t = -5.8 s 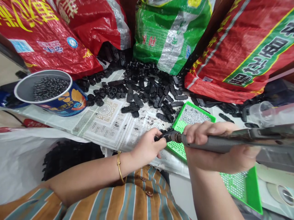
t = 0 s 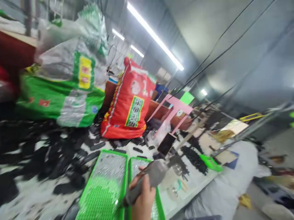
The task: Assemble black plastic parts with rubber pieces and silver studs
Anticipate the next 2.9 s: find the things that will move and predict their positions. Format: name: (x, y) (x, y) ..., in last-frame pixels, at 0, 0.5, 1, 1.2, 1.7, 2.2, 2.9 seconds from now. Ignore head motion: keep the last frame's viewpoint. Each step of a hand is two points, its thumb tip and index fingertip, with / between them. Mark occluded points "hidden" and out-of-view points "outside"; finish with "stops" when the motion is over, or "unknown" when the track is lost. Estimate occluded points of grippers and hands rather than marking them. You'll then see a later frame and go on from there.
grey electric screwdriver: (146, 180) (133, 174) (162, 181) (180, 188) (171, 182) (169, 178) (149, 198)
right hand: (148, 170)/(143, 166) (126, 168)/(131, 157) (158, 181)/(149, 173) (178, 185)/(166, 174) (167, 180)/(161, 173) (164, 177)/(158, 171) (170, 201)/(147, 185)

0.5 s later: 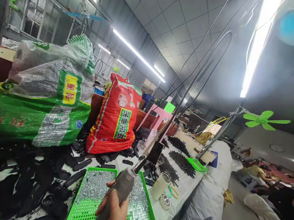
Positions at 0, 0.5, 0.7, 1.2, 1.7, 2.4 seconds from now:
grey electric screwdriver: (119, 191) (148, 191) (164, 195) (157, 192) (155, 188) (134, 211)
right hand: (112, 186)/(117, 173) (143, 192)/(135, 187) (161, 192)/(151, 184) (153, 191)/(148, 185) (151, 188)/(145, 183) (152, 207)/(132, 198)

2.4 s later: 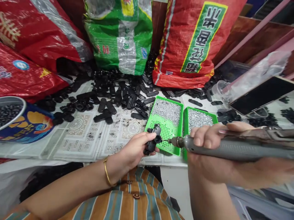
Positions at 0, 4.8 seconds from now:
grey electric screwdriver: (241, 145) (162, 120)
left hand: (156, 134)/(154, 138) (96, 126)/(100, 124)

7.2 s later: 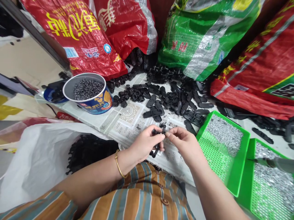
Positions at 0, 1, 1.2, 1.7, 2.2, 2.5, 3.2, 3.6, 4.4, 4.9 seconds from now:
black plastic part with round rubber pads: (157, 141) (157, 143) (156, 144) (155, 133) (150, 132) (152, 131) (154, 133) (153, 130) (157, 131) (157, 132)
left hand: (164, 135)/(162, 132) (163, 139)/(161, 134) (163, 140)/(161, 135) (158, 128)/(159, 127) (153, 126)/(151, 128) (158, 129)/(157, 128) (161, 133)/(159, 133) (159, 132)/(158, 131) (159, 132)/(161, 127) (160, 137)/(163, 132)
right hand: (166, 133)/(168, 136) (167, 137)/(169, 140) (167, 137)/(168, 140) (155, 143)/(157, 146) (174, 122)/(173, 123) (170, 127)/(168, 127) (164, 138)/(163, 137) (161, 134)/(161, 139) (160, 135)/(165, 140) (160, 137)/(164, 141)

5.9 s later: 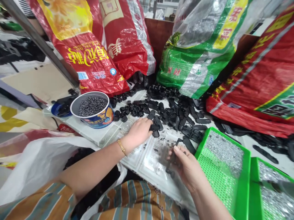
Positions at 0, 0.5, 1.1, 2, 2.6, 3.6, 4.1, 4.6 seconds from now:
black plastic part with round rubber pads: (174, 158) (173, 157) (170, 164) (167, 165) (164, 161) (168, 154) (170, 154) (168, 156)
oblong black plastic cover plate: (152, 139) (158, 149) (157, 155) (158, 160) (158, 158) (160, 154) stops
left hand: (152, 131)/(154, 126) (160, 153)/(161, 146) (155, 145)/(159, 143) (161, 154)/(162, 148) (161, 150)/(163, 147) (164, 143)/(167, 145) (166, 142)/(169, 143) (166, 143)/(167, 145)
right hand: (173, 147)/(173, 151) (170, 151)/(168, 149) (167, 154)/(165, 154) (162, 155)/(160, 156) (160, 153)/(163, 155) (166, 149)/(168, 151) (166, 148)/(169, 151) (167, 152)/(168, 147)

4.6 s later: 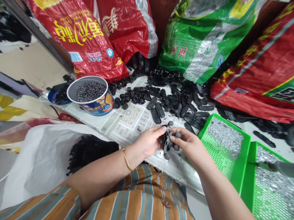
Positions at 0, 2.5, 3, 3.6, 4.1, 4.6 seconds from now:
black plastic part with round rubber pads: (170, 141) (171, 133) (168, 126) (169, 129) (169, 131) (169, 132)
oblong black plastic cover plate: (164, 137) (192, 133) (171, 133) (167, 132) (167, 135) (168, 135)
left hand: (168, 128)/(169, 131) (178, 134)/(171, 122) (172, 132)/(166, 120) (168, 129)/(164, 124) (168, 131)/(162, 127) (165, 130)/(163, 127)
right hand: (169, 137)/(170, 132) (196, 143)/(195, 140) (179, 136)/(181, 139) (178, 136)/(178, 140) (176, 135)/(179, 138) (178, 136)/(177, 135)

